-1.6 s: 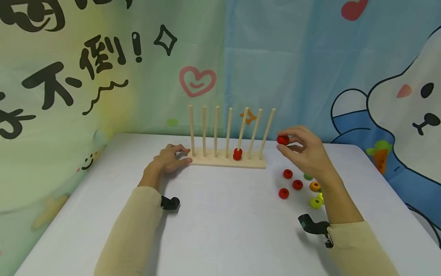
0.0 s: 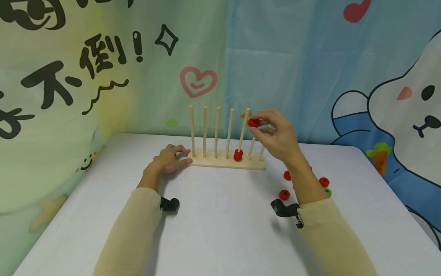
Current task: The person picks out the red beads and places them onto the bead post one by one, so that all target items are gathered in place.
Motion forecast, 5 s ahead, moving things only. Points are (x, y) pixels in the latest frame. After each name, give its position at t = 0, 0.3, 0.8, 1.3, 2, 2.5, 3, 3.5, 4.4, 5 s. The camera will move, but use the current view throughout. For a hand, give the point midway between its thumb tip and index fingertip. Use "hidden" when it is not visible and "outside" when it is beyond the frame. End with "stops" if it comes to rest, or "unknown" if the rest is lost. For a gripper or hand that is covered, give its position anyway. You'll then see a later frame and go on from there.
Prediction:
red wooden bead: (254, 123) (253, 118) (249, 113) (250, 107) (239, 149) stops
right hand: (256, 125) (255, 121) (252, 115) (252, 109) (250, 111) (254, 114) (262, 122) (269, 129) (289, 140) (304, 149)

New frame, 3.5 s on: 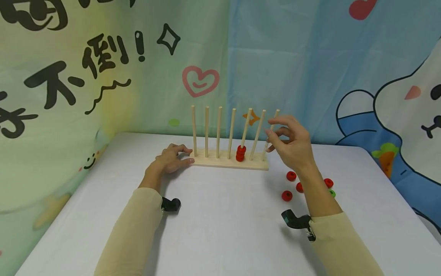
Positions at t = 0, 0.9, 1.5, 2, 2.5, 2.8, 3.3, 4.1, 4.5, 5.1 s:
right hand: (272, 129) (292, 140) (307, 149) (315, 153) (321, 160) (324, 163) (327, 169) (325, 179) (329, 182) (330, 182)

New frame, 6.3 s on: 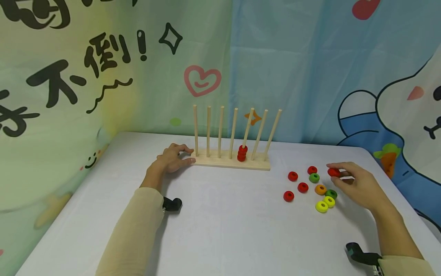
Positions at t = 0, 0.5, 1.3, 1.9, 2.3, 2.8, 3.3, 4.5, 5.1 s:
red wooden bead: (333, 172) (334, 169) (327, 166) (320, 164) (316, 161) (307, 159) (303, 155) (284, 143) (279, 138)
right hand: (331, 172) (330, 167) (324, 166) (318, 165) (313, 163) (305, 160) (302, 157) (284, 145) (279, 140)

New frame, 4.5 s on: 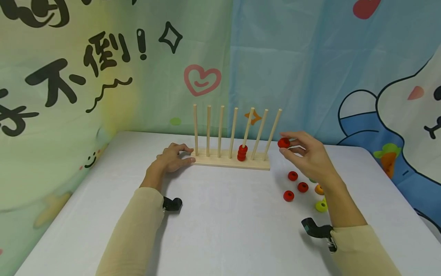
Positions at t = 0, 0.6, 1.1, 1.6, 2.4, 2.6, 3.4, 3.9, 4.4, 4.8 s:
red wooden bead: (284, 143) (279, 138) (269, 133) (262, 125) (254, 108) (254, 107) (244, 144) stops
right hand: (284, 145) (280, 140) (270, 135) (265, 127) (257, 110) (256, 109) (253, 107) (257, 113) (264, 122) (271, 129)

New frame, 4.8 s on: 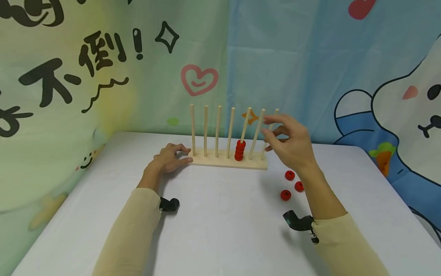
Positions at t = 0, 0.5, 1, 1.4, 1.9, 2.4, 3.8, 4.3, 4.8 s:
right hand: (268, 128) (277, 138) (285, 150) (286, 163) (289, 179) (290, 186) (287, 196) stops

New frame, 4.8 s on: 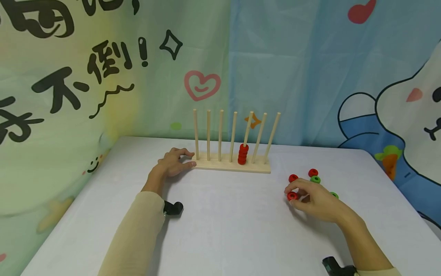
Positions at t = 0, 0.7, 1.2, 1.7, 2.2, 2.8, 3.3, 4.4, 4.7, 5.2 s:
red wooden bead: (292, 196) (291, 192) (286, 187) (280, 182) (275, 175) (265, 171) (259, 167) (254, 151) (252, 147) (248, 136)
right hand: (291, 196) (290, 194) (286, 188) (279, 183) (275, 176) (265, 171) (261, 169) (256, 154) (254, 149) (251, 138)

